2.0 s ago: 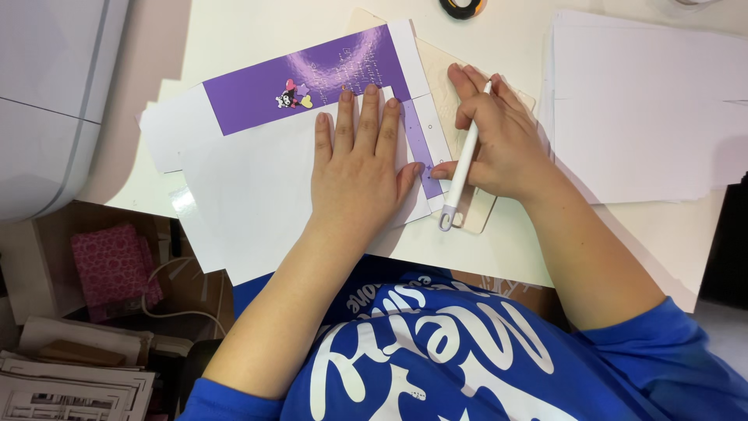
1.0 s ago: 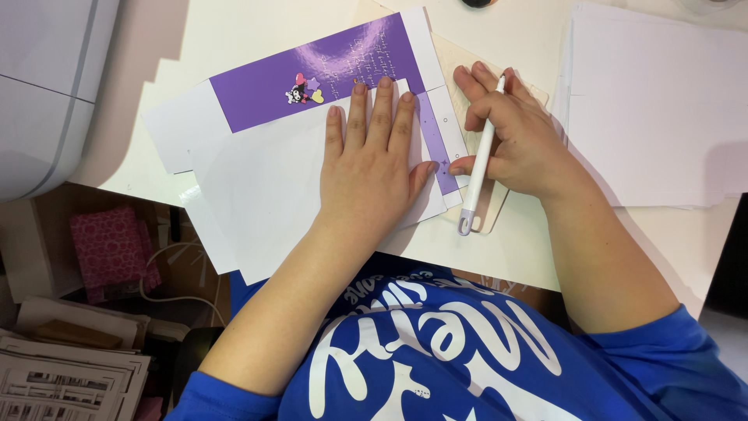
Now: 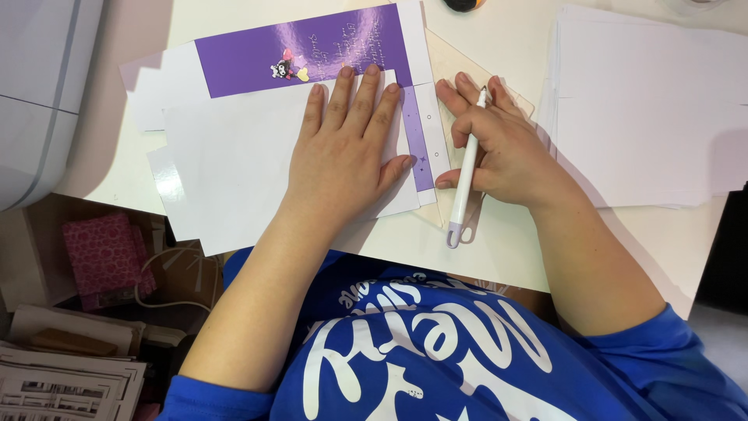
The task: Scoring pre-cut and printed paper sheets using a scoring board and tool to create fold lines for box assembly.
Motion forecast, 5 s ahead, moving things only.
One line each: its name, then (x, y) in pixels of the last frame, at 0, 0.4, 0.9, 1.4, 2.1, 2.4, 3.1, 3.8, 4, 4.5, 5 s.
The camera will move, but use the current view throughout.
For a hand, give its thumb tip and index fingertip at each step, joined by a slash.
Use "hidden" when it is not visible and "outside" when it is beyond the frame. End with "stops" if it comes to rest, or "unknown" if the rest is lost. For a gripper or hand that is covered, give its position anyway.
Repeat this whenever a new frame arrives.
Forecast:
white scoring stylus: (467, 167) (467, 165) (428, 73) (427, 78) (425, 79) (425, 77) (425, 82) (471, 160) (473, 166) stops
plain white die-cut sheet: (286, 161) (295, 168) (295, 168) (295, 168) (295, 168) (295, 168) (295, 168) (296, 165) (300, 170) stops
left hand: (413, 162)/(394, 91) (425, 181)/(404, 92) (426, 198)/(420, 106) (430, 202)/(421, 109) (434, 199)/(421, 112) (434, 199)/(404, 101) (433, 197)/(406, 104) (426, 185)/(400, 90) (426, 185)/(406, 93) (427, 188)/(407, 97) (429, 188)/(409, 98)
right hand: (439, 192)/(467, 154) (437, 190)/(464, 153) (419, 64)/(441, 52) (416, 78)/(440, 59) (414, 72)/(425, 21) (415, 75)/(427, 19) (416, 78)/(438, 65) (457, 156)/(475, 146) (449, 161)/(471, 151) (439, 187)/(459, 152) (440, 185)/(468, 157)

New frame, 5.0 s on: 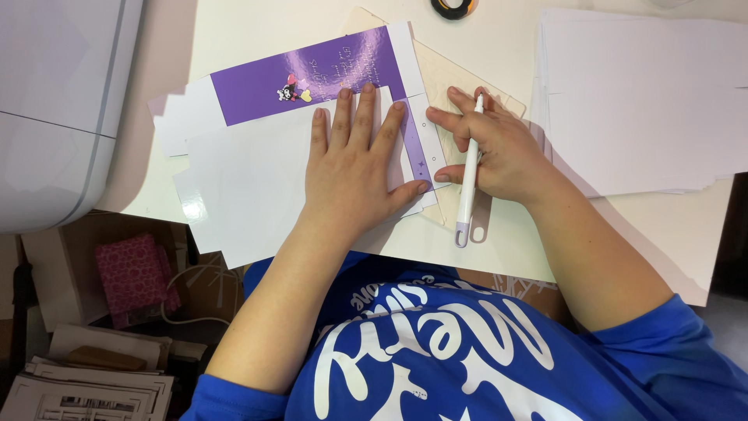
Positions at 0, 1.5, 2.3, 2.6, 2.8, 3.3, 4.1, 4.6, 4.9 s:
white scoring stylus: (470, 172) (471, 173) (418, 88) stops
left hand: (428, 191)/(402, 107) (426, 189)/(401, 105) (436, 202)/(405, 125) (432, 199)/(409, 114) stops
right hand: (439, 187)/(465, 158) (449, 182)/(466, 158) (411, 83)/(430, 72) (413, 83)/(414, 42) (412, 83)/(413, 42) (412, 83)/(411, 35) (414, 87)/(412, 59) (412, 85)/(406, 38) (412, 83)/(404, 37)

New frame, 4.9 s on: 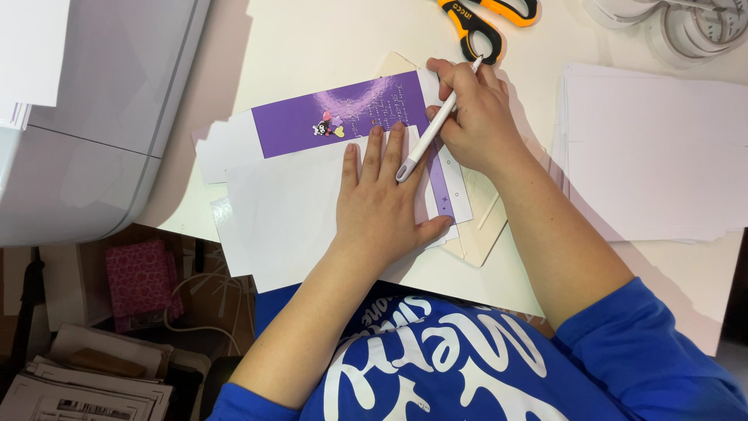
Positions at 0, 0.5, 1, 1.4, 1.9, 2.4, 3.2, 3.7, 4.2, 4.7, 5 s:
white scoring stylus: (438, 120) (439, 119) (500, 109) (510, 77) (480, 85) (481, 87) (475, 101) (504, 145) (530, 229) (519, 123) (474, 95)
left hand: (449, 227)/(433, 143) (448, 226)/(434, 146) (449, 225)/(426, 148) (449, 224)/(424, 148) (421, 169)/(417, 126) (423, 165)/(416, 115) (417, 142)/(413, 91) stops
right hand: (436, 116)/(431, 74) (435, 117)/(435, 71) (478, 86)/(491, 94) (460, 68)/(441, 75) (438, 82)/(431, 78) (442, 90)/(429, 88) (437, 88)/(427, 87) (458, 144)/(445, 142) (477, 218)/(468, 216) (467, 118)/(462, 110) (429, 91)/(427, 84)

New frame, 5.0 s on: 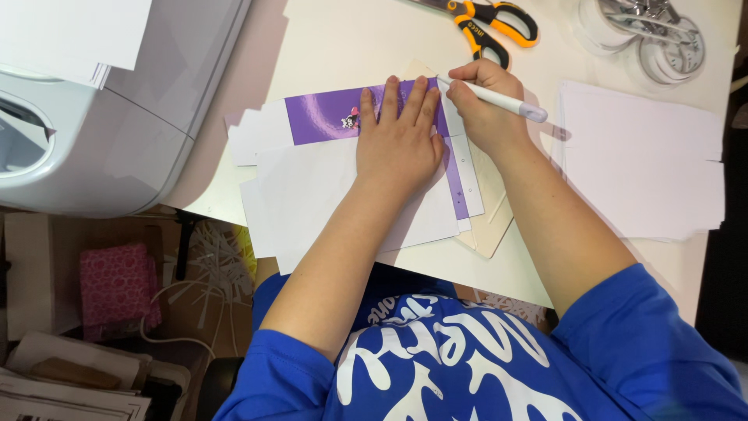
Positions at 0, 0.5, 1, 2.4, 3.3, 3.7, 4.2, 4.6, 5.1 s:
white scoring stylus: (493, 98) (509, 132) (546, 219) (485, 226) (512, 217) (507, 216) stops
purple printed box sheet: (354, 161) (354, 161) (354, 161) (354, 161) (374, 155) (377, 149) stops
plain white die-cut sheet: (354, 200) (354, 200) (354, 200) (355, 187) (357, 182) (359, 178) (359, 179) (355, 176) (351, 178)
left hand: (437, 138)/(434, 94) (440, 139)/(436, 94) (440, 140)/(438, 96) (410, 254)/(416, 199) (434, 238)/(428, 188) (438, 231)/(442, 182) (443, 189)/(448, 166) (449, 158)/(453, 155) (427, 150)/(443, 108)
right hand: (453, 93)/(451, 87) (471, 130)/(463, 131) (497, 227)/(491, 237) (455, 212)/(449, 199) (474, 200)/(471, 180) (470, 204)/(470, 185) (476, 200)/(472, 186) stops

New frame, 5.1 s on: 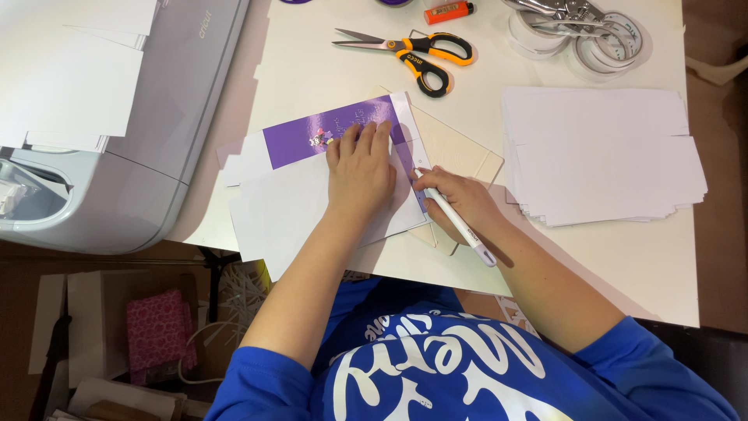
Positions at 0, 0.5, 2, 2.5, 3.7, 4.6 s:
white scoring stylus: (455, 216) (453, 216) (433, 158) (429, 161) (432, 162) (432, 124)
purple printed box sheet: (332, 174) (332, 174) (330, 175) (334, 173) (331, 180) (341, 158)
plain white die-cut sheet: (324, 205) (323, 205) (323, 210) (325, 210) (336, 208) (340, 198)
left hand: (382, 170)/(386, 133) (385, 166)/(398, 145) (387, 168)/(388, 165) (387, 168)/(386, 165) (420, 184)/(422, 155) (417, 247)/(400, 190)
right hand: (430, 209)/(418, 196) (430, 208)/(418, 196) (414, 165)/(425, 136) (409, 171)/(422, 136) (418, 167)/(425, 136) (420, 122)/(421, 114)

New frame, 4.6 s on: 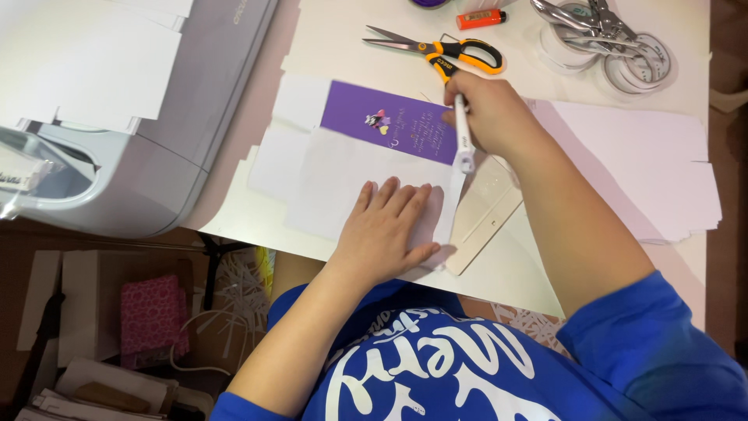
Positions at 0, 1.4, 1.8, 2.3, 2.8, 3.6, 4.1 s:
white scoring stylus: (462, 129) (493, 191) (489, 192) (490, 190) (488, 189) (486, 189) (491, 174)
purple printed box sheet: (367, 156) (409, 168) (407, 169) (408, 167) (407, 168) (407, 167) (414, 169)
plain white die-cut sheet: (365, 196) (376, 189) (375, 188) (376, 180) (372, 171) (373, 172) (379, 187)
left hand: (439, 252)/(427, 193) (436, 272)/(436, 216) (424, 252)/(429, 226) (418, 227)/(415, 222) (408, 198)/(401, 201) (422, 199)/(416, 203) (433, 258)/(433, 189)
right hand: (449, 126)/(451, 118) (471, 171)/(486, 166) (468, 173)/(483, 167) (471, 172)/(483, 166) (465, 173)/(480, 167) (465, 172)/(480, 168) (467, 154)/(483, 152)

